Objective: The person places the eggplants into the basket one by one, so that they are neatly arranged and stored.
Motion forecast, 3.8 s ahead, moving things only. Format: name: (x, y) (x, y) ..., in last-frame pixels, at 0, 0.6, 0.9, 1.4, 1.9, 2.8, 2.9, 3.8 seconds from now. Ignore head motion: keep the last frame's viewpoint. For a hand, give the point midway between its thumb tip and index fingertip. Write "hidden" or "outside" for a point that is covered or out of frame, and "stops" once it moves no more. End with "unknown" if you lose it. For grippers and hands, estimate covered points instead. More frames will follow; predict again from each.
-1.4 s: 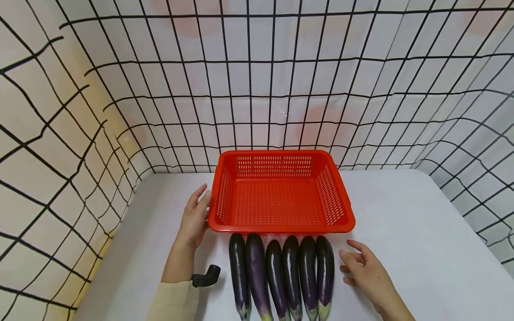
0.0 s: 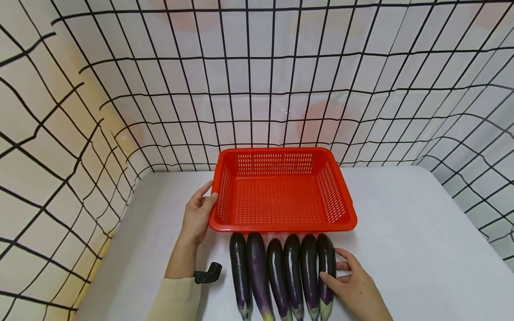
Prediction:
purple eggplant with green stem: (327, 275) (330, 276) (333, 277) (335, 277) (339, 249) (285, 196) (280, 194) (249, 193)
right hand: (327, 259) (331, 260) (335, 261) (339, 263) (344, 231) (292, 185) (287, 183) (255, 182)

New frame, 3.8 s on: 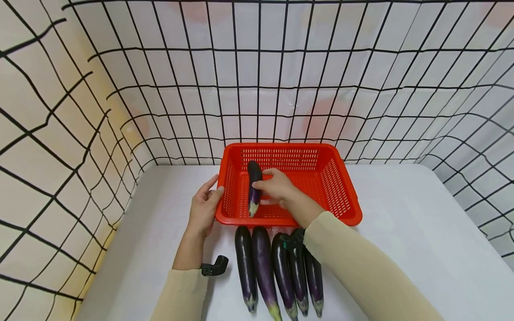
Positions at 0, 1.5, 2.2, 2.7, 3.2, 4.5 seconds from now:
purple eggplant with green stem: (255, 188) (243, 193) stops
right hand: (261, 177) (249, 188) (252, 180) (263, 170) (293, 176) (319, 255)

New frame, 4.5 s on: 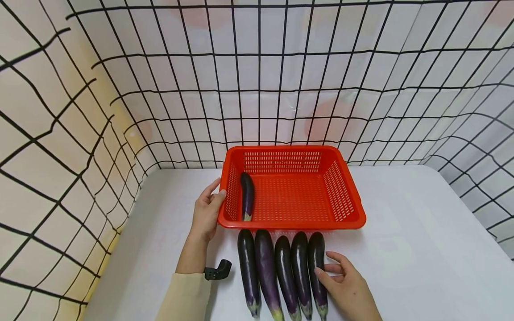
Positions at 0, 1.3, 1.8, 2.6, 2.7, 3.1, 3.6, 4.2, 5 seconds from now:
dark purple eggplant: (316, 275) (322, 277) (323, 277) (341, 275) (341, 276) (339, 276) (340, 263) (330, 227) (303, 199)
right hand: (322, 258) (328, 262) (329, 264) (345, 259) (345, 260) (345, 263) (346, 246) (337, 213) (310, 186)

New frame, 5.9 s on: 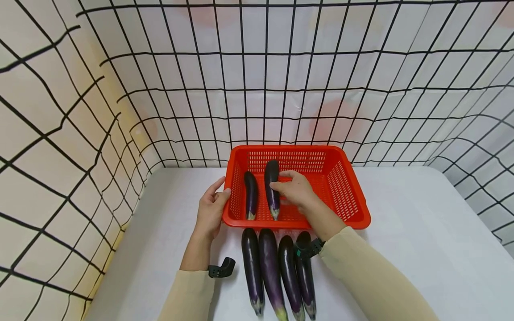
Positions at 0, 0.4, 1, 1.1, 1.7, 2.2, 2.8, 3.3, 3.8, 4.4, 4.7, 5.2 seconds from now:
dark purple eggplant: (272, 189) (266, 190) (266, 193) stops
right hand: (278, 179) (272, 181) (272, 185) (272, 186) (269, 189) (271, 187) (276, 176) (295, 176) (322, 214) (322, 249) (311, 257) (311, 259)

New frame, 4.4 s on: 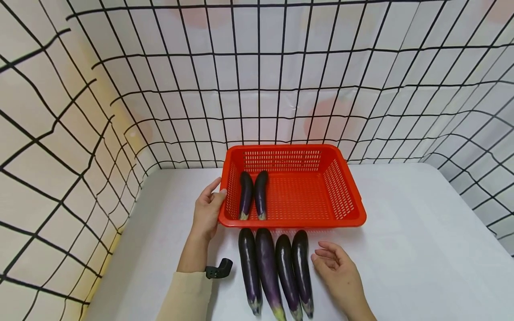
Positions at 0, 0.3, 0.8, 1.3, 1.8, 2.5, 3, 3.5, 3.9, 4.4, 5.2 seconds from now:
dark purple eggplant: (301, 273) (301, 273) (302, 274) (314, 273) (340, 263) (374, 237) (356, 212) (336, 195) (316, 185) (299, 181) (279, 178)
right hand: (317, 248) (306, 256) (307, 258) (320, 258) (352, 251) (386, 225) (365, 199) (346, 182) (324, 172) (306, 171) (285, 170)

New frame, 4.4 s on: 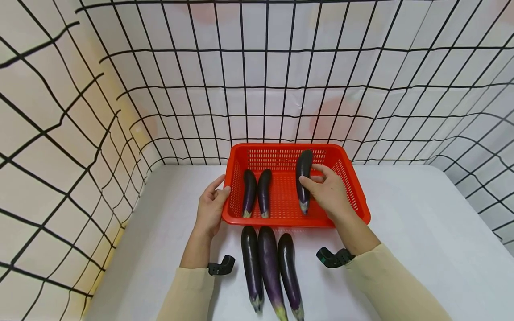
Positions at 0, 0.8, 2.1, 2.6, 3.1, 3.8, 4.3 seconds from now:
dark purple eggplant: (303, 180) (283, 177) (276, 192) stops
right hand: (310, 170) (288, 169) (283, 185) (281, 185) (283, 182) (289, 167) (320, 176)

